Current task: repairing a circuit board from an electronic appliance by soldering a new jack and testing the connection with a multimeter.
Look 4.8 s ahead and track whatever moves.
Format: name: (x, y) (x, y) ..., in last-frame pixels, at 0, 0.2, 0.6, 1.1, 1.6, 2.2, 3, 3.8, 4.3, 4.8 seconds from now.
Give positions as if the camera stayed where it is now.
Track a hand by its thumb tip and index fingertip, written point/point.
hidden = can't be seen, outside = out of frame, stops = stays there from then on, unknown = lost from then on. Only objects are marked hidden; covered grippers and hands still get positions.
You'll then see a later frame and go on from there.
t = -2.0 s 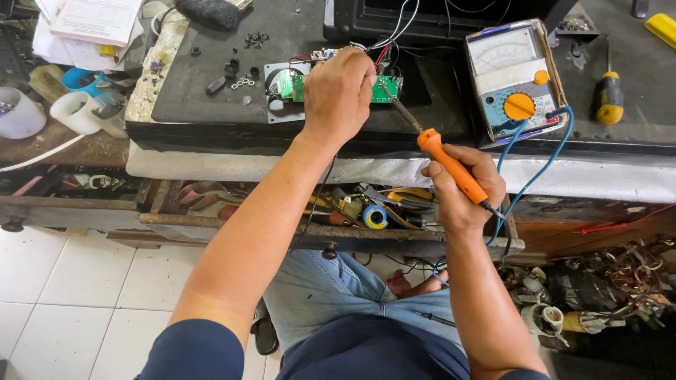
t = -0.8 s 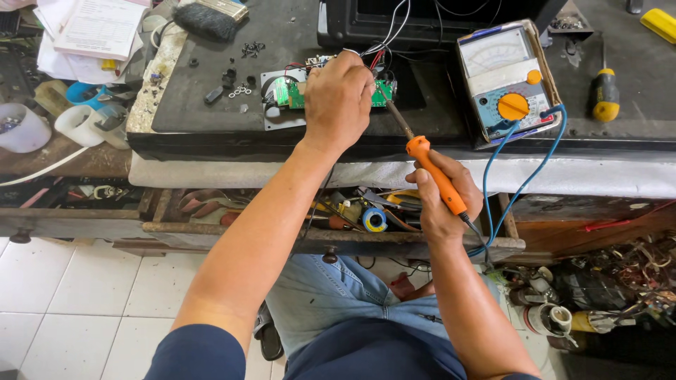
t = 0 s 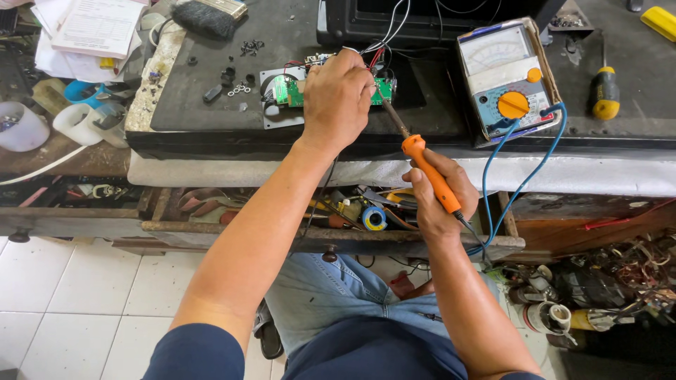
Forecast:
orange-handled soldering iron: (421, 160) (417, 161) (408, 167) (405, 168) (428, 165) (538, 173) outside hidden hidden outside
red multimeter probe with blue lead: hidden hidden hidden hidden hidden hidden hidden (462, 261) (442, 271) (385, 276)
left hand: (371, 86)/(366, 91) (370, 85)/(365, 91) (365, 85)/(366, 93) (365, 85)/(366, 93) (366, 84)/(367, 92) (360, 92)/(358, 90) (380, 100)/(381, 103) (354, 179)/(354, 169) (371, 307)/(373, 289) (397, 280)/(379, 283)
right hand: (416, 170)/(428, 153) (408, 173)/(423, 153) (394, 182)/(411, 162) (388, 187)/(409, 163) (419, 186)/(438, 163) (518, 212)/(541, 179) outside (618, 199)/(606, 201) (430, 277)/(441, 279) (594, 262)/(544, 275)

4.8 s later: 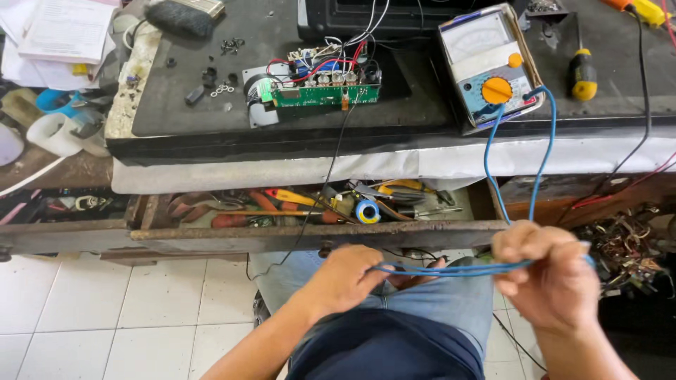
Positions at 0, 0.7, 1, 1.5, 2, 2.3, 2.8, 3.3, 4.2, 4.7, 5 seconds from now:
red multimeter probe with blue lead: (378, 269) (418, 271) (407, 239) (445, 121) (554, 34) (504, 65) (508, 76) (607, 61) (405, 111) (403, 107) (402, 106)
black multimeter probe with blue lead: hidden hidden hidden (289, 135) (304, 113) (312, 111) (309, 116) (309, 108) (314, 96) (314, 94) (316, 90)
left hand: (390, 272)/(373, 276) (427, 279)/(447, 234) (423, 256)/(440, 200) (289, 126)/(313, 97) (328, 95)/(325, 88) (336, 94)/(334, 86) (336, 98)/(334, 90) (332, 96)/(329, 86) (343, 87)/(344, 85) (342, 81)/(344, 80) (344, 80)/(344, 79)
right hand: (577, 241)/(531, 256) (453, 269)/(440, 231) (389, 239)/(379, 226) (417, 114)/(421, 111) (518, 45)/(528, 37) (505, 81)/(501, 65) (487, 88)/(513, 81) (587, 28)/(533, 22) (376, 102)/(383, 95) stops

